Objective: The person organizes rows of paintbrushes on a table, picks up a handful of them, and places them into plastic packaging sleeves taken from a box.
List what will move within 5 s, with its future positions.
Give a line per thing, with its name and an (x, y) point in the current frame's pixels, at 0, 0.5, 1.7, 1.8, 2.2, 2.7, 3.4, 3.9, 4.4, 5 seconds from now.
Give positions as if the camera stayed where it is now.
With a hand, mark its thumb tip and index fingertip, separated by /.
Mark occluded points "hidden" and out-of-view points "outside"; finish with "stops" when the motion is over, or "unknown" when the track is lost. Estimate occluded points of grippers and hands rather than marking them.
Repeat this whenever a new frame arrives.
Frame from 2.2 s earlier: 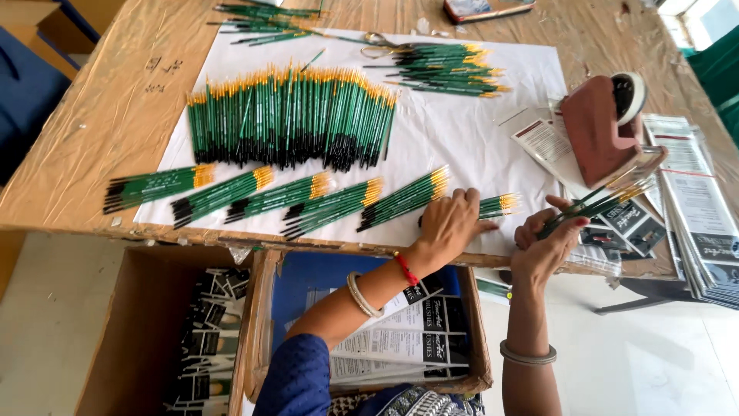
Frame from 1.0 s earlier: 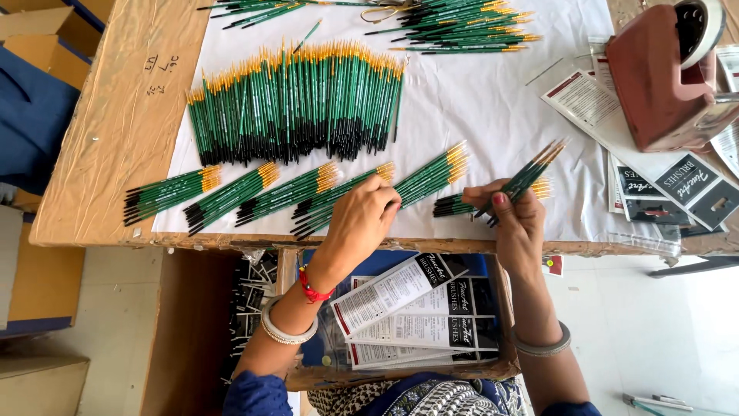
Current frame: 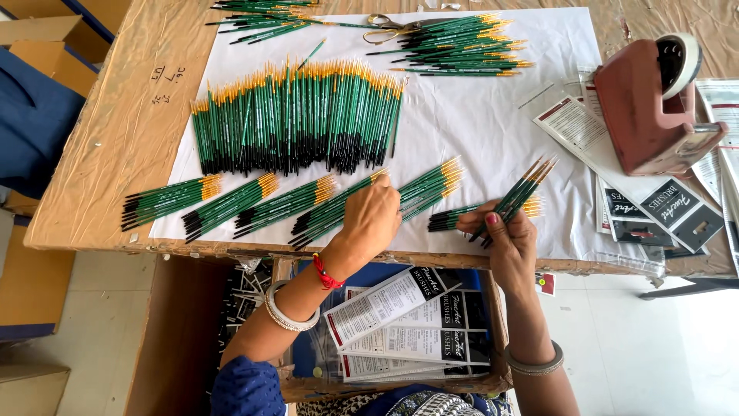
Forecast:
bunch of green paintbrushes: (515, 199) (516, 202) (496, 198) (496, 197) (506, 198) (508, 198) (487, 167) (395, 129) (418, 99) (404, 221)
single green paintbrush: hidden (454, 126) (482, 190) (482, 189) (449, 150) (419, 187) hidden hidden hidden hidden
left hand: (397, 213)/(389, 209) (426, 129)/(422, 126) (487, 175)/(498, 170) (485, 176)/(497, 171) (457, 146)/(467, 139) (436, 174)/(439, 171) (367, 254)/(370, 244) (342, 240)/(346, 236) (336, 237)/(344, 233) (339, 227)/(348, 220)
right hand: (492, 214)/(481, 209) (493, 218)/(482, 213) (470, 224)/(465, 199) (470, 223)/(465, 199) (474, 222)/(468, 199) (477, 222)/(472, 201) (474, 167)/(464, 161) (387, 115)/(408, 120) (404, 90)/(413, 105) (386, 235)/(373, 235)

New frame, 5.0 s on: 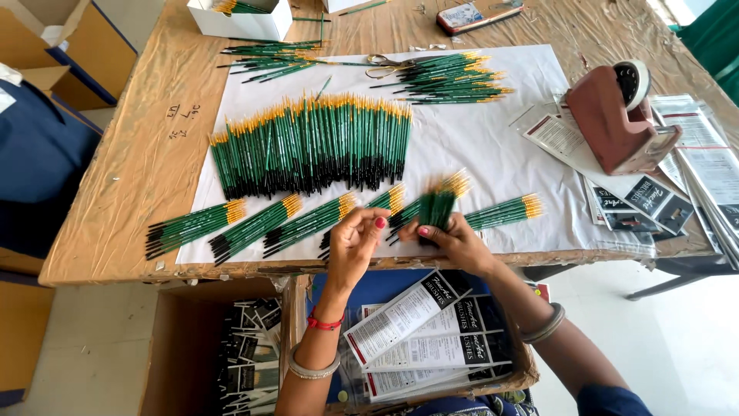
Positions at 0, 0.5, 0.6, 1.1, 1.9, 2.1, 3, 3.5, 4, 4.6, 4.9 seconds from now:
bunch of green paintbrushes: (436, 211) (427, 209) (425, 208) (422, 211) (424, 209) (424, 211) (427, 211) (429, 210) (414, 214) (390, 197) (410, 202)
left hand: (384, 219)/(389, 213) (448, 235)/(447, 226) (444, 233)/(444, 227) (443, 235)/(451, 226) (411, 203)/(409, 195) (414, 203)/(409, 197) (419, 202)/(414, 201) (400, 196)/(406, 191) (416, 197)/(418, 197) (401, 189)/(406, 192) (444, 198)/(440, 191)
right hand: (422, 226)/(409, 228) (417, 247)/(417, 219) (417, 247)/(415, 218) (416, 248)/(410, 236) (411, 245)/(398, 236) (411, 245)/(399, 239) (414, 247)/(401, 239) (411, 244)/(398, 233) (412, 247)/(401, 241) (412, 247)/(396, 235) (415, 245)/(403, 238)

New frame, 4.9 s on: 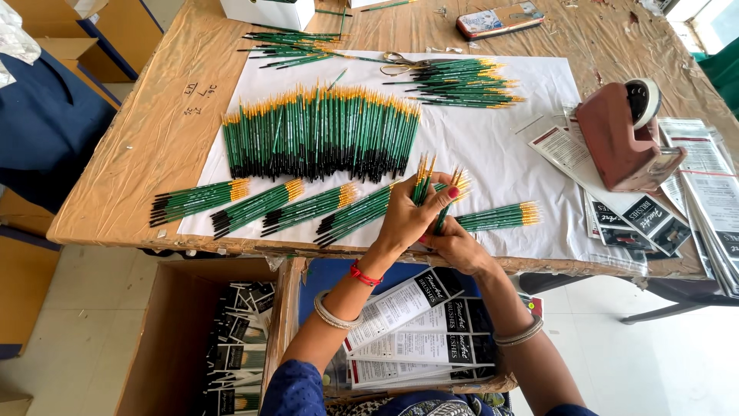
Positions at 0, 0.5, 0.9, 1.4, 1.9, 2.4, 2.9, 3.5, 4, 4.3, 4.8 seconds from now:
bunch of green paintbrushes: (420, 192) (421, 195) (419, 193) (436, 200) (346, 8) (344, 227) (313, 227) (319, 221) (347, 218) (348, 214) (354, 212)
single green paintbrush: hidden hidden (446, 206) (473, 193) (471, 189) (436, 137) hidden hidden hidden hidden hidden
pair of green paintbrushes: hidden hidden hidden hidden hidden hidden (424, 144) (456, 215) (423, 208) (425, 208) (417, 209)
left hand: (454, 191)/(450, 185) (448, 188)/(450, 192) (452, 195)/(448, 192) (438, 182)/(436, 171) (362, 1)/outside (367, 214)/(378, 229) (318, 208)/(332, 222) (326, 204)/(339, 218) (361, 197)/(372, 215) (365, 194)/(376, 213) (371, 194)/(382, 214)
right hand: (420, 237)/(410, 229) (420, 240)/(410, 233) (421, 240)/(413, 231) (444, 222)/(436, 228) (457, 205)/(440, 204) (425, 146)/(436, 154) (422, 127)/(434, 143) (439, 237)/(439, 238) (416, 242)/(404, 234) (415, 243)/(402, 233) (409, 244)/(402, 237)

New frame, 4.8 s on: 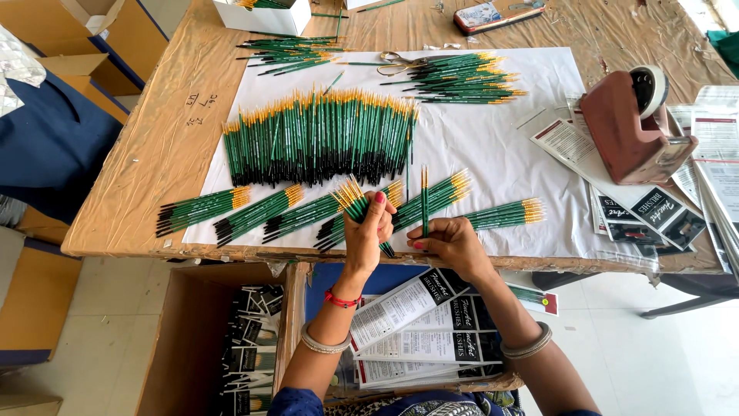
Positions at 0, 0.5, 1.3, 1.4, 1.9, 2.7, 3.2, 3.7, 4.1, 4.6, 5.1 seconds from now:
bunch of green paintbrushes: (363, 214) (384, 200) (401, 205) (389, 210) (352, 234) (383, 238) (604, 222) (570, 261) (497, 328) (588, 363) outside
left hand: (378, 196)/(390, 215) (424, 192)/(420, 193) (421, 199)/(422, 205) (401, 198)/(412, 206) (371, 219)/(371, 243) (403, 230)/(411, 252) outside/(510, 408) (416, 406)/(421, 397) (429, 371)/(425, 325) (719, 230)/(709, 230) outside
right hand: (418, 242)/(411, 236) (418, 241)/(412, 236) (416, 245)/(410, 240) (418, 246)/(411, 233) (410, 171)/(428, 174) (442, 326)/(418, 314) (691, 222)/(653, 239) (612, 237)/(607, 264) (498, 309)/(484, 336) (602, 336)/(586, 370) outside

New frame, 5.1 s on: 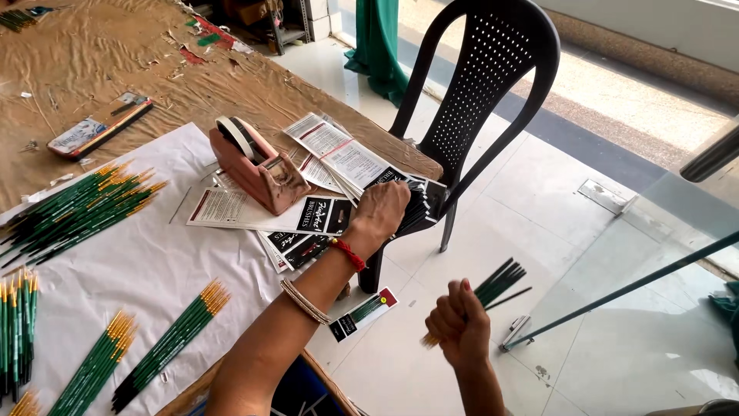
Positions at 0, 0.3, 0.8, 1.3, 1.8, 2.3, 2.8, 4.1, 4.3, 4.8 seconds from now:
bunch of green paintbrushes: (473, 303) (418, 227) (402, 261) (381, 306) outside outside outside (187, 291) (184, 294) (181, 302)
printed plastic packaging sleeve: (352, 162) (368, 154) (420, 136) (276, 242) outside outside outside outside outside outside
left hand: (398, 197)/(398, 200) (379, 152)/(378, 154) (387, 161)/(391, 162) (250, 243)/(261, 203) outside outside outside outside outside outside
right hand: (468, 281)/(464, 311) (409, 217)/(403, 210) (369, 189)/(374, 184) (357, 327)/(338, 317) outside outside outside (147, 286)/(175, 306) (144, 281)/(181, 305) (137, 299)/(171, 318)

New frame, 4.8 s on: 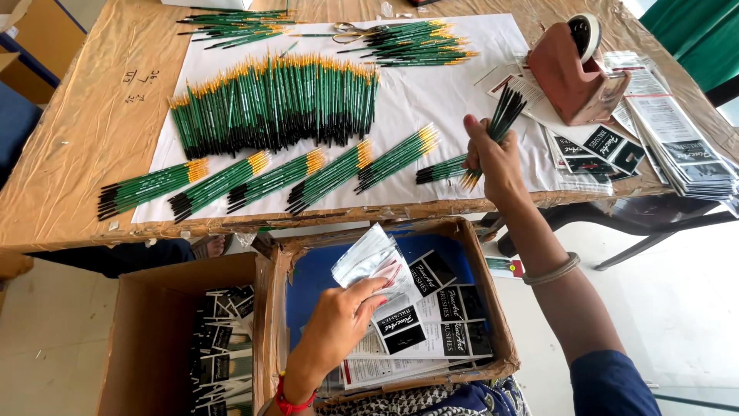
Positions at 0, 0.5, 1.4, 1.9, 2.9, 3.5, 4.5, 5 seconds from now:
bunch of green paintbrushes: (494, 136) (516, 138) (461, 261) (487, 278) hidden hidden hidden hidden
printed plastic packaging sleeve: (381, 289) (382, 286) (394, 283) (408, 273) (387, 263) (393, 262) (276, 310) (395, 298)
printed plastic packaging sleeve: hidden hidden hidden hidden (405, 319) (379, 318) outside outside
left hand: (384, 299)/(385, 279) (388, 296)/(389, 262) (388, 304)/(400, 300) (415, 296)/(423, 289) (396, 278)/(385, 274) (343, 259)/(314, 217) (295, 317)/(274, 292) (399, 304)/(394, 278)
right hand: (470, 117)/(476, 145) (500, 112)/(501, 144) (423, 262)/(419, 268) (460, 271)/(456, 289) (422, 307)/(433, 272) (416, 299)/(419, 269) (401, 301)/(391, 264) (422, 257)/(420, 272)

